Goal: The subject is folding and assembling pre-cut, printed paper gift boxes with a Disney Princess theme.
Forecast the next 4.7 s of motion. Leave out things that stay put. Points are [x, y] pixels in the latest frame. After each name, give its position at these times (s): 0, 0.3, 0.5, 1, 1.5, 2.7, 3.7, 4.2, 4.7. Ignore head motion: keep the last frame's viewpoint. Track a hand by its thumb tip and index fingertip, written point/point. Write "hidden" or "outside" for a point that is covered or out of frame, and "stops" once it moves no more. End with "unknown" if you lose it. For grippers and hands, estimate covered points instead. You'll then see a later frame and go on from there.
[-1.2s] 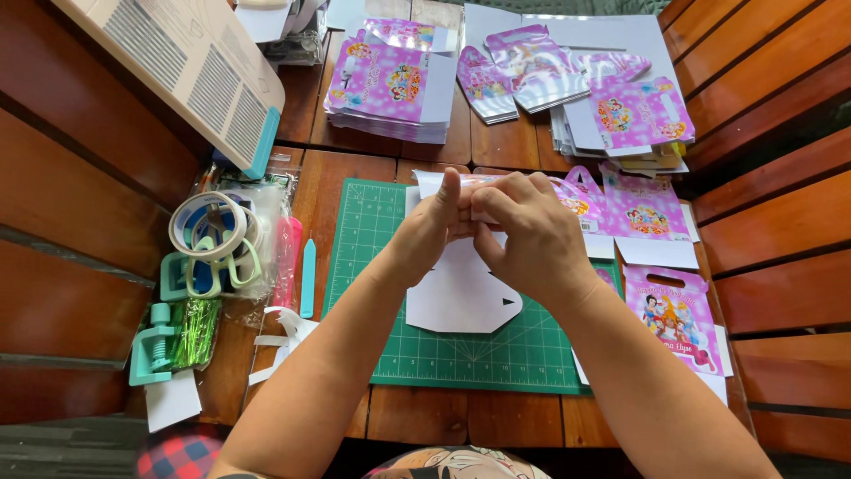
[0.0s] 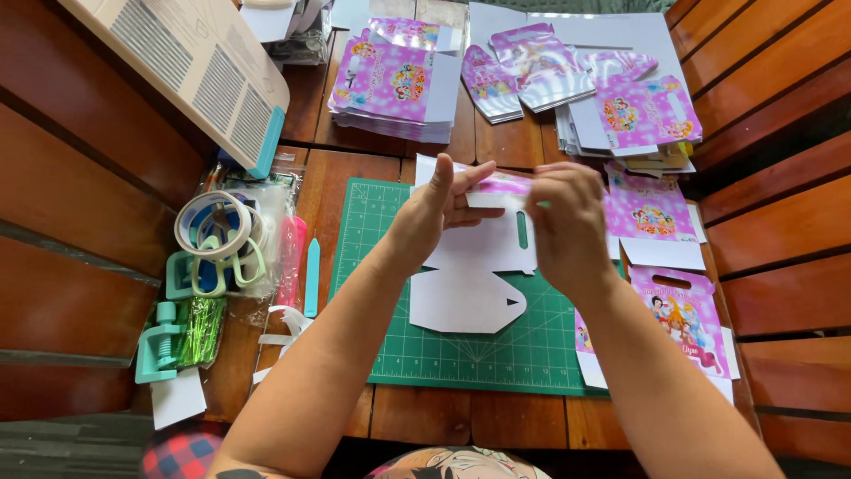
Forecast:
pink princess gift box blank with white inside: [476, 246] [474, 242] [471, 243] [449, 250] [468, 237] [498, 237] [509, 229] stops
white tape backing strip: [535, 202] [633, 207] [560, 261] hidden hidden hidden hidden hidden hidden
left hand: [433, 156]/[493, 162] [435, 159]/[493, 164] [451, 152]/[500, 159] [454, 122]/[510, 168] [456, 122]/[511, 160] [480, 189]/[520, 192] [486, 240]/[476, 190] [486, 240]/[475, 198] [481, 242]/[472, 201]
right hand: [531, 200]/[526, 206] [681, 208]/[676, 211] [587, 265]/[587, 259] [342, 297]/[341, 300] [476, 318]/[494, 281] [516, 300]/[522, 289] [532, 256]/[555, 217] [534, 253]/[557, 220] [529, 255]/[551, 224]

